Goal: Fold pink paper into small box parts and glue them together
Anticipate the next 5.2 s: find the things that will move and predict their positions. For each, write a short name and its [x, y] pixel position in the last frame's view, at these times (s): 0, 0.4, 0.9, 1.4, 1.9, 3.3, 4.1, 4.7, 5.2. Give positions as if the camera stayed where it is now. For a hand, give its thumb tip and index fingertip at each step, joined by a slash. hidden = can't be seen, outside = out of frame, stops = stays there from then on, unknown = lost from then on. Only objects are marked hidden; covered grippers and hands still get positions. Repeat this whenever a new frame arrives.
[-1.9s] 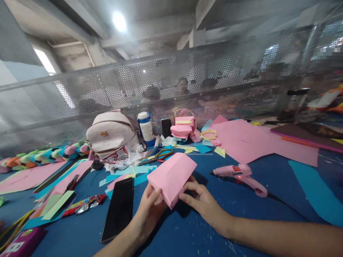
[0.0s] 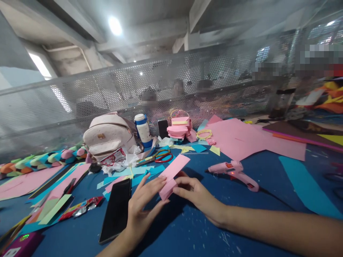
folded pink paper box: [173, 176] [172, 176] [170, 176] [165, 183] [169, 179] [174, 179] [172, 198] [171, 204] [172, 204]
left hand: [166, 199]/[166, 184] [166, 199]/[166, 181] [165, 194]/[162, 168] [163, 205]/[167, 170] [154, 185]/[175, 188] [164, 193]/[165, 170] [168, 197]/[166, 202] [166, 202]/[163, 200] [164, 202]/[169, 192]
right hand: [173, 188]/[169, 188] [171, 190]/[169, 189] [172, 192]/[171, 189] [175, 190]/[173, 184] [172, 196]/[161, 187] [181, 186]/[170, 187] [180, 183]/[177, 182] [172, 202]/[170, 194] [171, 199]/[172, 197]

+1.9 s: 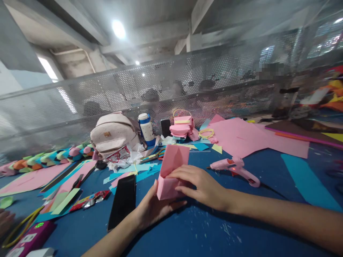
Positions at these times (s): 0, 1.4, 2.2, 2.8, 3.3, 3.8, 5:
folded pink paper box: [172, 173] [177, 174] [175, 191] [174, 197] [175, 197] [174, 195] [177, 190]
left hand: [158, 178]/[178, 181] [168, 185]/[169, 165] [172, 190]/[169, 195] [169, 195]/[166, 193] [167, 195]/[172, 186] [170, 195]/[169, 186] unknown
right hand: [176, 188]/[165, 179] [184, 180]/[173, 181] [183, 177]/[180, 175] [176, 194]/[173, 188] [174, 192]/[175, 191] [173, 191]/[181, 191] [176, 186]/[177, 184]

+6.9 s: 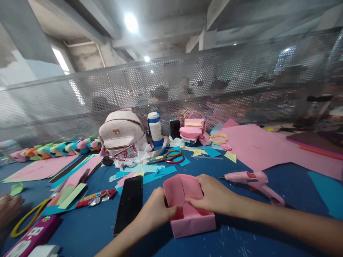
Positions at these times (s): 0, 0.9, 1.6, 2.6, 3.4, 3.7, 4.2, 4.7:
folded pink paper box: [187, 206] [189, 199] stops
left hand: [182, 208]/[182, 199] [182, 200]/[176, 209] [184, 201]/[178, 202] [187, 202]/[180, 203] [186, 202]/[180, 208] [185, 203]/[177, 208] [186, 203]/[180, 208] [186, 202]/[180, 207]

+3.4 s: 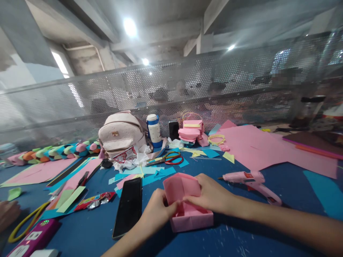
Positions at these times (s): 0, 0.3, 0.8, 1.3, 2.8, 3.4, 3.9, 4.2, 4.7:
folded pink paper box: [186, 203] [186, 203] [186, 203] [186, 202] [188, 192] [186, 177] [185, 179] [186, 181] [182, 180]
left hand: [185, 203]/[179, 209] [184, 203]/[176, 210] [185, 204]/[179, 209] [185, 203]/[179, 208] [187, 209]/[181, 179] [178, 192]/[169, 169] [182, 206]/[165, 166] [183, 208]/[170, 168] [183, 205]/[167, 167]
right hand: [187, 197]/[191, 195] [187, 197]/[192, 195] [187, 197]/[192, 196] [187, 197]/[193, 197] [187, 189]/[189, 191] [188, 179]/[182, 171] [186, 186]/[179, 173] [185, 188]/[179, 172] [195, 160]/[188, 151]

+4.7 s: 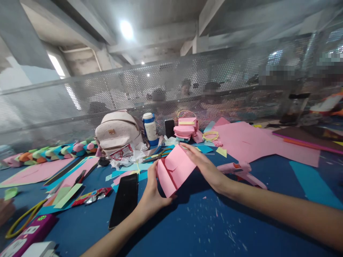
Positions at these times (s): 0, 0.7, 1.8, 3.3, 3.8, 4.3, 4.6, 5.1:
folded pink paper box: [175, 171] [161, 165] [178, 175] [180, 176] [174, 175] [171, 176] [168, 180] [170, 174]
pink hot glue gun: [241, 171] [241, 171] [241, 171] hidden hidden [237, 160] stops
left hand: [176, 195]/[161, 160] [156, 183]/[168, 167] [183, 211]/[169, 164] [172, 191]/[172, 193] [171, 189]/[169, 195] [172, 190]/[172, 196] [176, 194]/[178, 197] [175, 194]/[180, 181]
right hand: [186, 151]/[180, 144] [195, 140]/[185, 140] [190, 206]/[175, 177] unknown

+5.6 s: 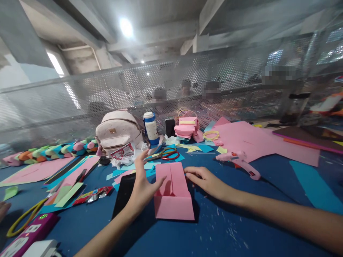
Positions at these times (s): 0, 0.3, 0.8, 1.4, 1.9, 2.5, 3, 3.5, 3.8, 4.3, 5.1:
folded pink paper box: [173, 192] [173, 198] [173, 201] [178, 195] [179, 191] [178, 193] [180, 191] [180, 194] [180, 192] [180, 195] [181, 184]
left hand: [164, 174]/[151, 152] [172, 199]/[173, 178] [174, 200]/[174, 181] [174, 195]/[170, 194] [173, 188]/[170, 190] [171, 179]/[167, 183] [172, 184]/[169, 180] [166, 173]/[160, 186] [170, 180]/[163, 183] [161, 171]/[162, 172] [156, 166]/[153, 171]
right hand: [184, 174]/[181, 182] [181, 194]/[181, 193] [172, 200]/[163, 185] [174, 192]/[179, 182] [176, 188]/[179, 180] [175, 191]/[178, 184] [176, 188]/[181, 184] [176, 189]/[183, 181] [177, 188]/[184, 184] [176, 191]/[185, 182] [178, 181]/[183, 176]

